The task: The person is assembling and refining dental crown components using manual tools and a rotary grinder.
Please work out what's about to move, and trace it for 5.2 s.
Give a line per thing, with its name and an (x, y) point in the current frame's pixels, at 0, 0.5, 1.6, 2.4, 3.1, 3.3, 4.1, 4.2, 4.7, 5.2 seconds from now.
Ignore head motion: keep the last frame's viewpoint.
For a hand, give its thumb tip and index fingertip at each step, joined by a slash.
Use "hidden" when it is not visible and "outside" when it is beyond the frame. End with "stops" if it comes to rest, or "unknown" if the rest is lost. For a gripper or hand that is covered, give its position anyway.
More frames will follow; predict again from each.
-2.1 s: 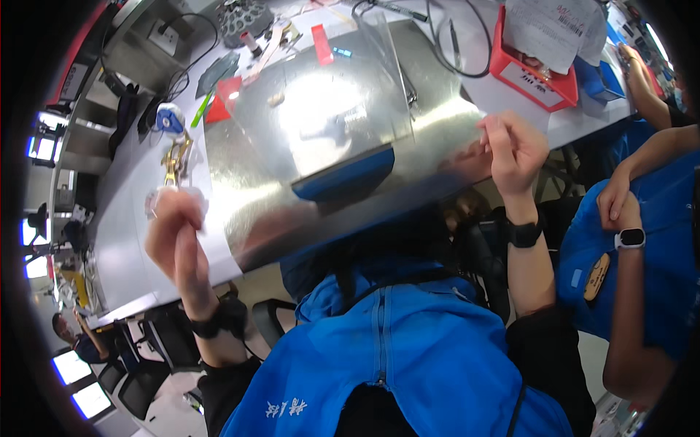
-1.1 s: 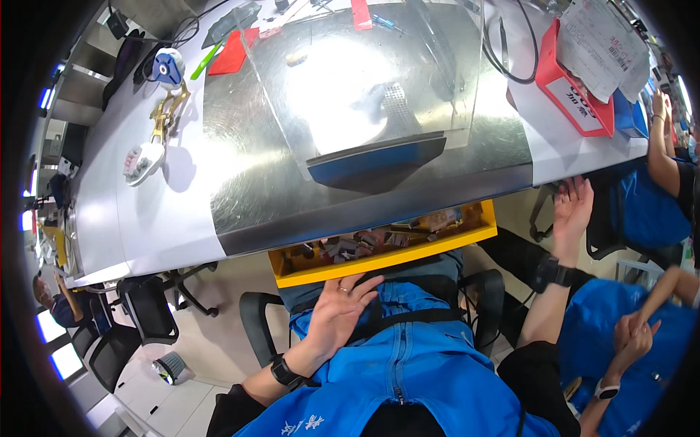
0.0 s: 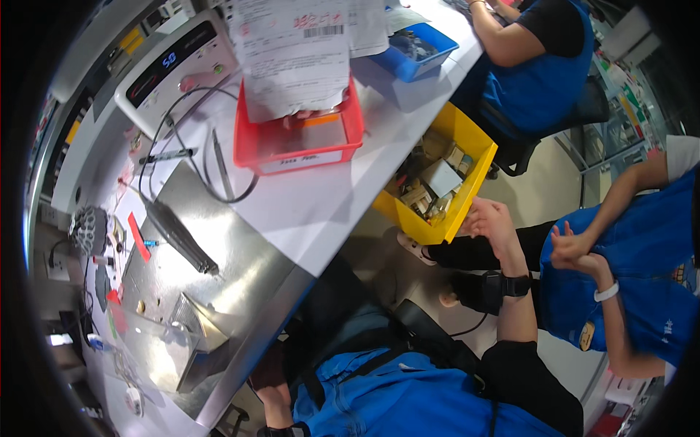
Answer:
dark gray rotary grinder handpiece: (177, 233) (177, 233) (177, 233) (163, 216) (154, 211) (170, 181) (182, 170) (183, 174) (165, 210) (164, 210)
left hand: (251, 360)/(257, 338) (250, 338)/(250, 326) outside/(192, 423) (165, 277)/(168, 224) (159, 259)/(143, 239) (147, 279)/(145, 268) (145, 286)/(141, 280) (139, 282)/(137, 275) (125, 286)/(127, 273) (122, 279)/(124, 270)
right hand: (480, 195)/(470, 204) (479, 194)/(478, 194) (273, 203)/(263, 196) (133, 207)/(138, 192) (125, 212)/(137, 179) (156, 136)/(159, 130) (177, 118)/(174, 120) (176, 118)/(173, 123) (156, 161)/(161, 161) (157, 160)/(159, 163)

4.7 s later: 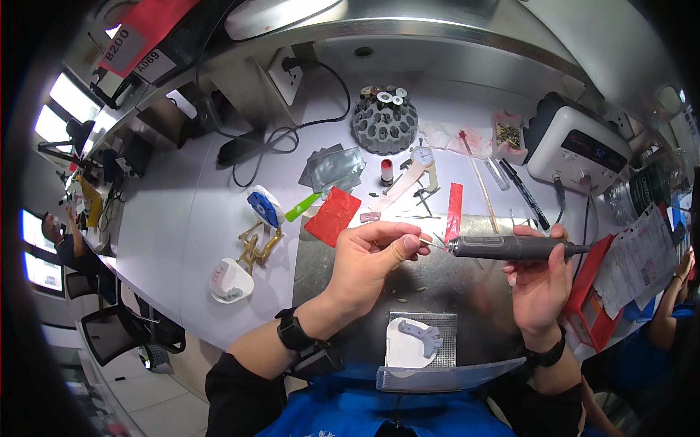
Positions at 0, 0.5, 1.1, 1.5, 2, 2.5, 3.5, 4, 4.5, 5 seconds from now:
dark gray rotary grinder handpiece: (511, 248) (504, 241) (483, 246) (503, 241) (510, 246) (514, 250) stops
small gold metal abutment: (421, 290) (421, 290) (421, 290) (421, 290) (421, 290) (425, 286) (432, 278) (432, 289) (412, 278) (415, 285)
left hand: (411, 241)/(420, 231) (422, 239)/(427, 231) (441, 261)/(419, 257) (467, 305)/(449, 304) (388, 275)/(394, 261) (381, 275)/(386, 265) (396, 284)/(397, 266) (395, 282)/(398, 264) (403, 285)/(408, 276) (396, 270)/(402, 255)
right hand: (567, 243)/(553, 228) (563, 237)/(548, 223) (517, 217)/(506, 241) (503, 258)/(488, 218) (506, 269)/(519, 242) (425, 300)/(424, 292) (439, 280)/(435, 275) (442, 291)/(440, 282) (423, 285)/(416, 264) (482, 189)/(482, 169)

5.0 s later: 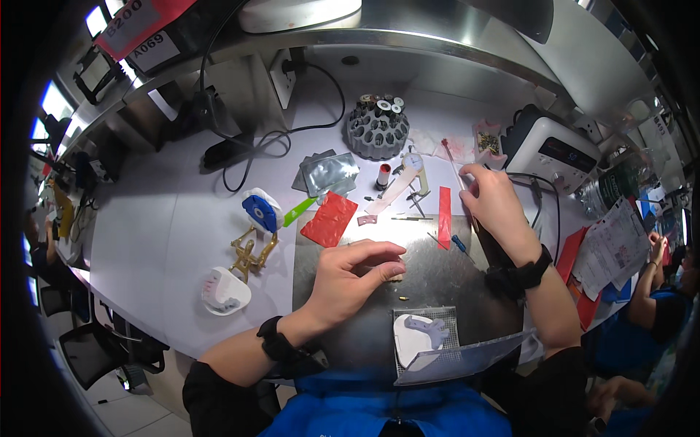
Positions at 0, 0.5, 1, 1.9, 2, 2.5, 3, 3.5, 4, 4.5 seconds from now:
small gold metal abutment: (417, 282) (420, 289) (423, 295) (426, 289) (426, 293) (422, 291) (424, 293) (421, 295) (417, 292) (412, 290)
red-tipped wooden paintbrush: (458, 175) (508, 226) (452, 248) (458, 235) (467, 241) (475, 277) (477, 279) (477, 284) (476, 276) (470, 278)
left hand: (397, 268)/(401, 254) (405, 281)/(413, 270) (415, 295)/(413, 271) (415, 298)/(385, 284) (414, 300)/(386, 288) (411, 298)/(384, 294) (412, 298)/(387, 296) (412, 298)/(387, 293) (410, 293)/(382, 285) (407, 288)/(381, 281)
right hand: (466, 191)/(465, 173) (506, 238)/(491, 210) (436, 292)/(437, 279) (473, 275)/(463, 262) (496, 283)/(475, 269) (487, 326)/(490, 310) (482, 336)/(481, 320) (480, 344)/(483, 325) (478, 337)/(485, 318) (470, 336)/(475, 323)

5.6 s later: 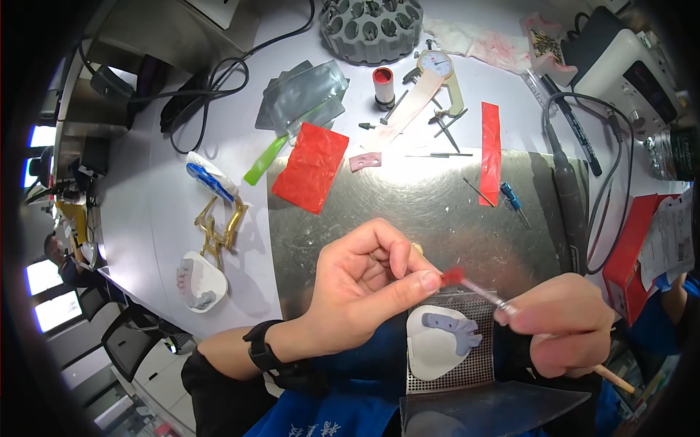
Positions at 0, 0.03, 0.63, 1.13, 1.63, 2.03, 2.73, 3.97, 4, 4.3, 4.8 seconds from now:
ivory dental crown bridge: (417, 249) (417, 249) hidden hidden hidden hidden (411, 247) (429, 263) (429, 264) (434, 269) (440, 271)
small gold metal abutment: (443, 279) (443, 279) (440, 282) (453, 271) (448, 261) (442, 253) hidden (452, 273) (452, 273) (452, 279) (455, 278)
red-tipped wooden paintbrush: (533, 324) (532, 328) (527, 337) (561, 213) (512, 100) (499, 102) stops
left hand: (431, 280)/(390, 271) (431, 280)/(390, 271) (430, 277)/(396, 270) (437, 280)/(401, 271) (431, 269)/(402, 260) (421, 263)/(398, 256) (400, 255)/(416, 227) (418, 268)/(434, 239) (419, 269)/(435, 240) (426, 275)/(441, 246) (431, 284)/(445, 254)
right hand: (519, 370)/(524, 344) (517, 375)/(521, 348) (511, 381)/(515, 355) (551, 223)/(549, 215) (535, 125)/(519, 109) (443, 270)/(434, 242) (465, 269)/(473, 262) (470, 273)/(463, 262) (469, 275)/(464, 263) (467, 282)/(466, 269) (464, 281)/(472, 259)

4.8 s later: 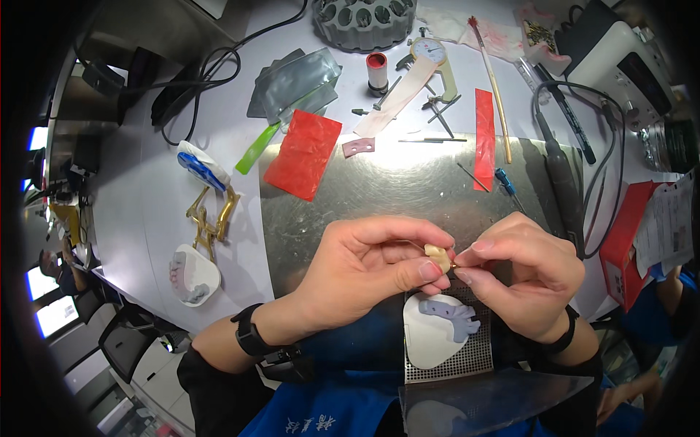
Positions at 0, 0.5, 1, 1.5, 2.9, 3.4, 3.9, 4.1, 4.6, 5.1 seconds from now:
dark gray rotary grinder handpiece: (562, 191) (562, 191) (562, 191) (562, 191) (562, 191) (562, 191) (562, 191) (562, 191) (591, 197) (588, 276)
thin silver grinding bur: hidden hidden hidden hidden hidden hidden hidden hidden (564, 284) (506, 286)
ivory dental crown bridge: (437, 258) (440, 266) (440, 275) (436, 286) (392, 253) (440, 285) (416, 261) (444, 294) (441, 297) (436, 297)
small gold metal abutment: (454, 264) (461, 269) (452, 279) (446, 287) (402, 254) (449, 283) (491, 242) (441, 243) stops
left hand: (429, 270)/(442, 240) (434, 281)/(443, 248) (435, 299)/(445, 264) (437, 306)/(440, 278) (410, 276)/(404, 257) (437, 299)/(440, 281) (417, 280)/(416, 256) (431, 309)/(441, 283) (430, 310)/(446, 280) (428, 311)/(441, 289)
right hand: (462, 267)/(471, 244) (470, 270)/(484, 249) (464, 278)/(473, 259) (456, 285)/(463, 260) (495, 284)/(520, 275) (457, 290)/(458, 267) (497, 253)/(504, 238) (528, 213)/(535, 188) (593, 172)/(583, 145) (549, 336)/(568, 289)

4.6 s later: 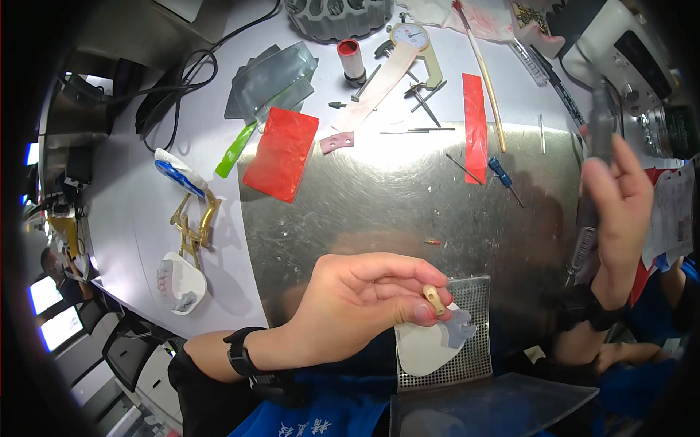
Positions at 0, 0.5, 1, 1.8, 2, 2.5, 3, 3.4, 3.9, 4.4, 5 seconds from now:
dark gray rotary grinder handpiece: (594, 186) (597, 279) (577, 328) (577, 323) (572, 310) (574, 307) (576, 308) (579, 312) (570, 317) (565, 332) (568, 333)
thin silver grinding bur: (568, 281) (502, 290) (456, 309) (448, 306) (444, 303) (450, 303) (451, 305) (453, 307) (446, 305) stops
left hand: (423, 313)/(439, 280) (421, 315)/(433, 290) (427, 320)/(438, 289) (424, 321)/(439, 289) (422, 320)/(437, 289) (421, 323)/(436, 290) (425, 322)/(438, 292) (424, 321)/(437, 294) (425, 320)/(424, 297) (427, 320)/(422, 303) (425, 321)/(420, 306)
right hand: (595, 158)/(583, 130) (551, 345)/(573, 293) (501, 348)/(497, 323) (485, 331)/(478, 314) (480, 325)/(474, 310) (484, 323)/(479, 305) (486, 322)/(480, 305) (484, 325)/(480, 307) (485, 333)/(484, 318) (482, 344)/(480, 326) (482, 347)/(483, 331)

